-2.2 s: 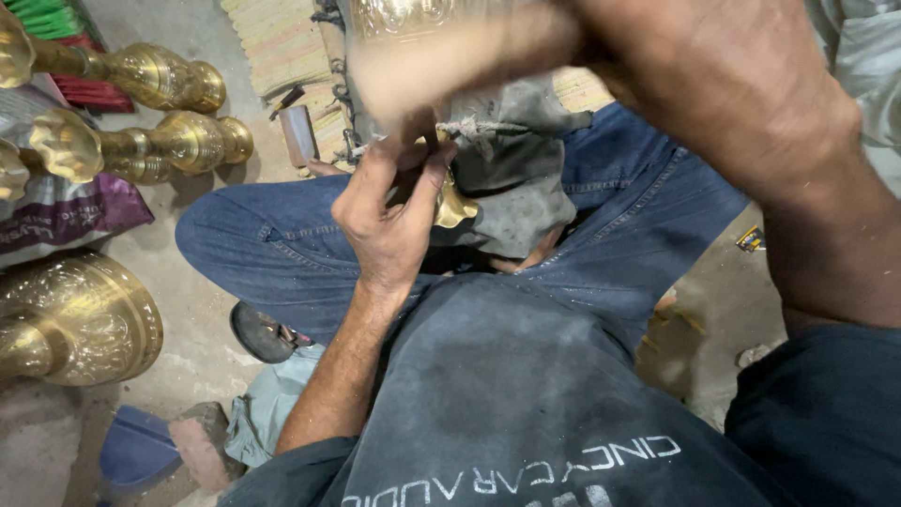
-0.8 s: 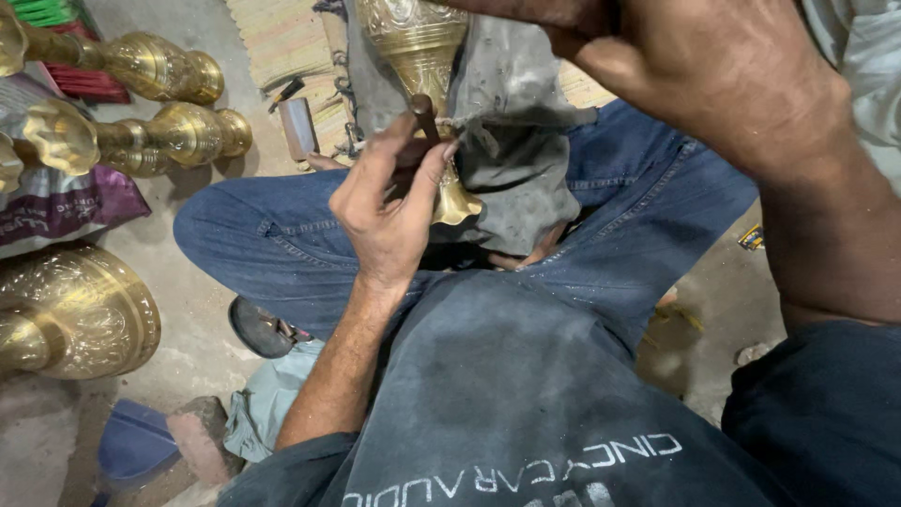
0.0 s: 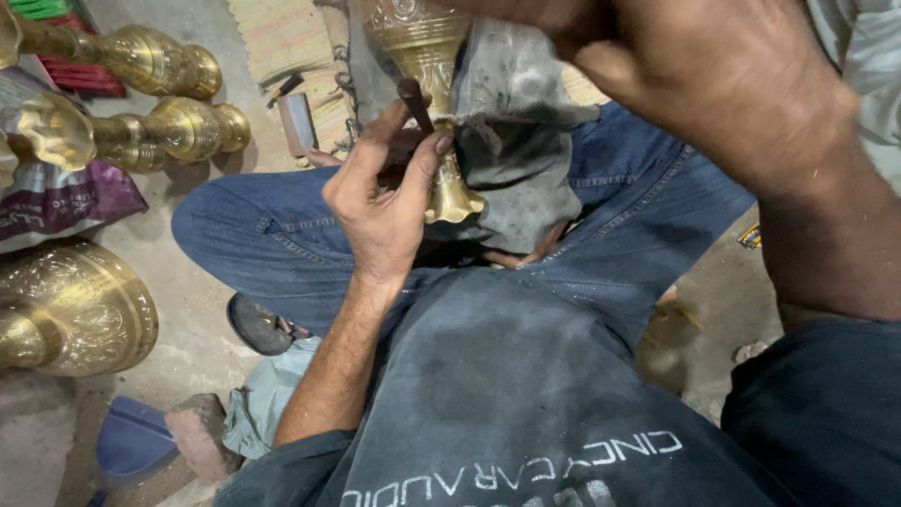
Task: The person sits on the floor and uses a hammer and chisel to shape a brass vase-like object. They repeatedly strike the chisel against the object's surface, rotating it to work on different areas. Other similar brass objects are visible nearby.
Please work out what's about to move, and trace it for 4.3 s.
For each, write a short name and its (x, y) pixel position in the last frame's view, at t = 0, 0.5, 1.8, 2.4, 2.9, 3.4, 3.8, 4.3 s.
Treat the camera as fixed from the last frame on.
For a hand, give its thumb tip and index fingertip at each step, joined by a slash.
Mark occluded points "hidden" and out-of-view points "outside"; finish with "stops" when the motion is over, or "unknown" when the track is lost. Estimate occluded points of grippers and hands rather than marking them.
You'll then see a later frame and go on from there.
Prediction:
wooden mallet: (514, 10) (476, 56) (488, 41) (479, 53) (488, 21) (466, 16) (446, 12) (421, 6)
metal chisel: (418, 110) (422, 132) (437, 123) (438, 126) (434, 123) (318, 124) (407, 112) (434, 133)
left hand: (431, 143)/(405, 100) (433, 151)/(403, 126) (444, 155)/(422, 115) (445, 156)/(428, 129) (444, 160)/(423, 123) (347, 139)/(327, 107) (431, 142)/(401, 98) (449, 152)/(418, 121)
right hand: (577, 40)/(615, 20) (606, 20)/outside (570, 47)/outside (587, 58)/(579, 9) (586, 60)/(576, 16) (425, 27)/outside (458, 15)/(539, 22) (529, 30)/outside

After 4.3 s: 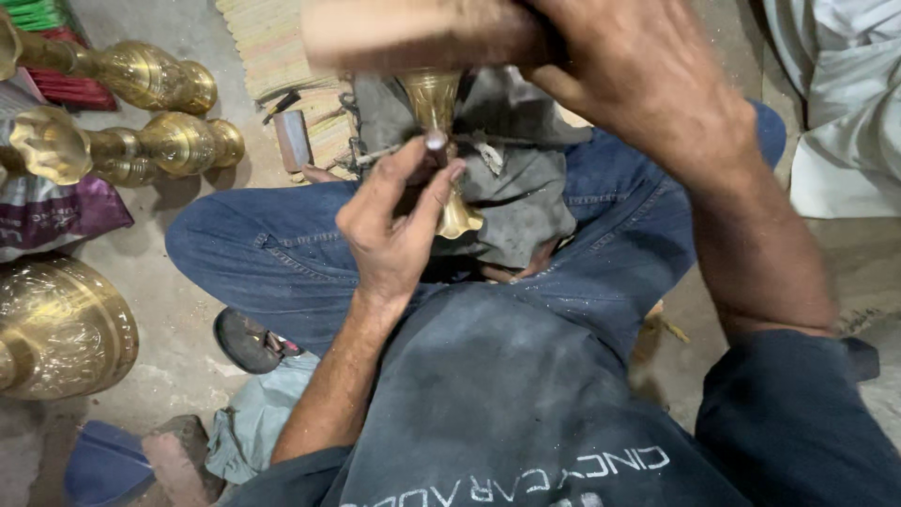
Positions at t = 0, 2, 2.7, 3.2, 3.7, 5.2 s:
wooden mallet: (429, 34) hidden hidden (459, 77) (460, 69) (475, 95)
metal chisel: (438, 152) (339, 157) (423, 152) (425, 158) (424, 153) (430, 161)
engraved brass vase: (432, 87) hidden (430, 85) (417, 62) stops
left hand: (451, 171)/(424, 140) (366, 169)/(344, 149) (443, 169)/(414, 134) (440, 174)/(408, 151) (443, 176)/(414, 145) (439, 175)/(411, 144)

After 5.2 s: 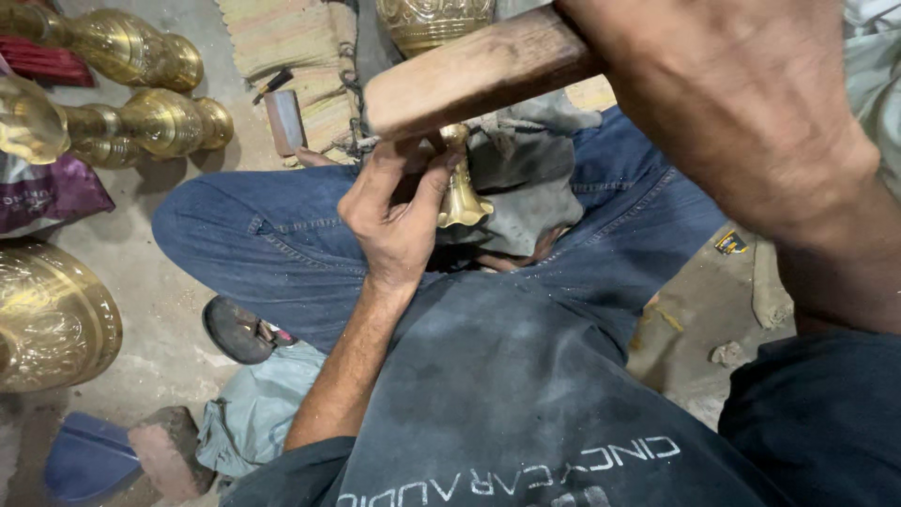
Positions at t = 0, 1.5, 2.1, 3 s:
wooden mallet: (486, 70) (443, 77) (405, 69) (457, 80)
left hand: (444, 157)/(416, 123) (433, 161)/(413, 145) stops
right hand: (604, 65)/(618, 33) outside (521, 4)/outside (579, 14)/outside

